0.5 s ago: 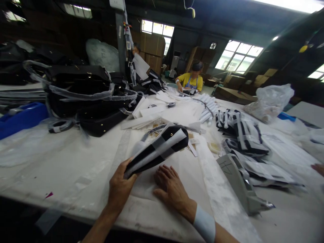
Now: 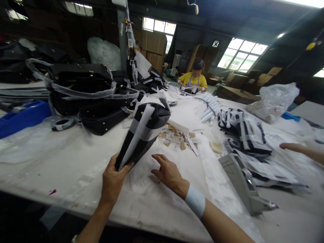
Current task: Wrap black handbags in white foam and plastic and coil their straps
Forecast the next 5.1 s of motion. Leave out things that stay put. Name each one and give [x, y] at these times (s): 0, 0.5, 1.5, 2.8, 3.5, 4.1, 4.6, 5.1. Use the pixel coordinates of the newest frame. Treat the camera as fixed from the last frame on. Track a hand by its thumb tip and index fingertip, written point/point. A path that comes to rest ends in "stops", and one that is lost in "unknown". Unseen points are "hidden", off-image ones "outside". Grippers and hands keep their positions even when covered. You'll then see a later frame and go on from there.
black handbag wrapped in white foam: [144, 132] [142, 132] [148, 135] [185, 172] [179, 171] stops
translucent plastic wrapping band: [171, 199] [171, 199] [171, 203] [173, 215] [173, 215] [173, 215] [173, 215] [172, 210]
left hand: [131, 161]/[123, 153] [130, 161]/[123, 153] [134, 162]/[126, 152] [166, 189]/[174, 180] [170, 189]/[177, 181] stops
right hand: [154, 172]/[152, 157] [171, 139]/[165, 132] [171, 187]/[162, 181] [196, 242]/outside [164, 167]/[163, 164] [164, 156]/[166, 156] [162, 154]/[170, 158] [166, 144]/[171, 145]

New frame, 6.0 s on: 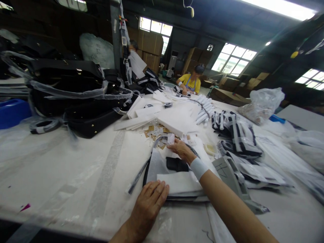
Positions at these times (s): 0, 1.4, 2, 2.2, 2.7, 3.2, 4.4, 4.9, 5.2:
black handbag wrapped in white foam: [175, 175] [182, 175] [182, 176] [183, 177] [183, 176] [183, 175] [182, 177] [180, 175] [181, 174]
translucent plastic wrapping band: [166, 216] [169, 175] [168, 188] [168, 189] [171, 190] [169, 187] [168, 179] stops
left hand: [162, 198]/[170, 188] [164, 195]/[173, 185] [162, 195]/[173, 187] [162, 195]/[172, 187] [164, 196]/[172, 187] [166, 194]/[170, 186] [166, 201]/[170, 193] [167, 186]/[169, 190] [167, 183]/[168, 188]
right hand: [166, 147]/[167, 142] [176, 202]/[168, 191] [172, 237]/[168, 240] [176, 239]/outside [173, 198]/[173, 201] [170, 193]/[172, 196] [171, 179]/[171, 183] [169, 181]/[169, 171] [170, 178]/[173, 179]

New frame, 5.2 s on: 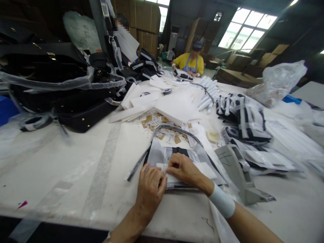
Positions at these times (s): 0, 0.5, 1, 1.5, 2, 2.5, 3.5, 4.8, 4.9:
small piece of clear tape: hidden hidden hidden hidden [255, 180] [268, 201] [165, 171] [170, 170] [168, 172]
left hand: [164, 176]/[165, 181] [172, 196]/[175, 184] [169, 194]/[175, 184] [166, 194]/[175, 183] [171, 194]/[175, 182] [168, 192]/[176, 182] [166, 190]/[174, 181] [173, 174]/[171, 159] [170, 163]/[168, 150]
right hand: [168, 169]/[171, 171] [169, 169]/[171, 170] [170, 169]/[171, 169] [236, 158]/[233, 160] [258, 181]/[256, 186] [276, 205]/[276, 214] [170, 177]/[168, 174] [173, 171]/[173, 156] [173, 172]/[173, 156]

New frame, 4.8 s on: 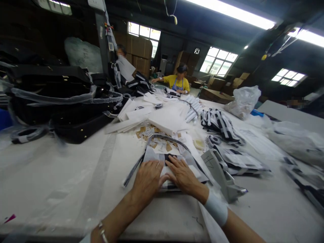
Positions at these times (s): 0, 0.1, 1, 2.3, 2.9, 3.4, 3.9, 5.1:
black handbag wrapped in white foam: [169, 169] [166, 169] [169, 185] [167, 187] [169, 196] [171, 194] [169, 190] [166, 188]
translucent plastic wrapping band: [162, 167] [161, 170] [163, 186] [159, 189] [159, 198] [160, 198] [160, 193] [159, 191]
small piece of clear tape: [162, 174] [161, 177] [164, 192] [159, 197] [159, 202] [160, 205] hidden hidden
white hang tag with string: hidden hidden hidden [136, 139] [157, 177] [160, 160] [157, 164] [144, 155]
left hand: [165, 176]/[163, 163] [162, 168]/[160, 156] [144, 171]/[141, 153] [142, 133]/[140, 137] [163, 156]/[159, 154] [148, 156]/[146, 153] [149, 147]/[150, 150] [141, 155]/[140, 159]
right hand: [165, 175]/[165, 162] [165, 175]/[165, 162] [170, 163]/[170, 160] [172, 165]/[170, 163] [152, 172]/[153, 174] [168, 144]/[166, 153] [148, 156]/[147, 155] [146, 156]/[149, 154]

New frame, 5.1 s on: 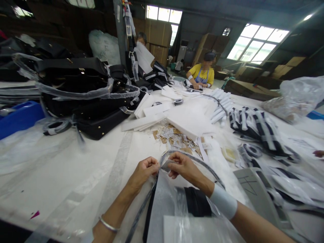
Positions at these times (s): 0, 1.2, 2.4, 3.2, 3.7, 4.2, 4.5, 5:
black handbag wrapped in white foam: [192, 216] [193, 216] [189, 208] [192, 213] [194, 217] [192, 218] [192, 202] [187, 199]
translucent plastic wrapping band: [182, 217] [183, 218] [177, 204] [177, 204] [177, 204] [174, 213] [176, 196] [175, 197]
white hang tag with string: [165, 165] [157, 166] [148, 160] [166, 160] [166, 160] [166, 160] [166, 160] hidden
long translucent plastic strip: hidden hidden [224, 165] [230, 188] [237, 204] [239, 204] [228, 187] [218, 179]
left hand: [161, 164]/[159, 168] [156, 171]/[156, 164] [140, 157]/[136, 162] unknown
right hand: [166, 166]/[169, 163] [155, 164]/[158, 166] [158, 169]/[156, 168] [201, 157]/[203, 151] [204, 158]/[205, 154] [205, 153]/[206, 155] [204, 152]/[207, 155] [204, 148]/[206, 152]

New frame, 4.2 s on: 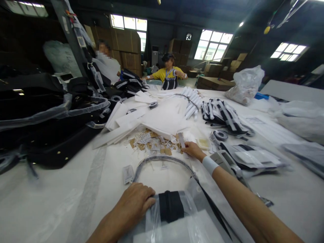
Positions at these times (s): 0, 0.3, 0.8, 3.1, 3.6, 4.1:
black handbag wrapped in white foam: [173, 220] [171, 204] [166, 202] hidden hidden hidden
translucent plastic wrapping band: [155, 223] [155, 204] [154, 205] hidden hidden hidden
long translucent plastic strip: [213, 189] [203, 176] [195, 172] hidden [183, 138] [184, 136]
coiled black strap in plastic: [131, 111] [131, 111] [131, 111] [134, 119] [131, 123] [169, 83]
coiled black strap in plastic: hidden hidden hidden [129, 115] [136, 111] [156, 102]
left hand: [155, 199]/[156, 199] [151, 205]/[157, 193] [143, 157]/[146, 154] [135, 122]/[133, 119] [131, 117]/[135, 110] [155, 102]/[152, 99]

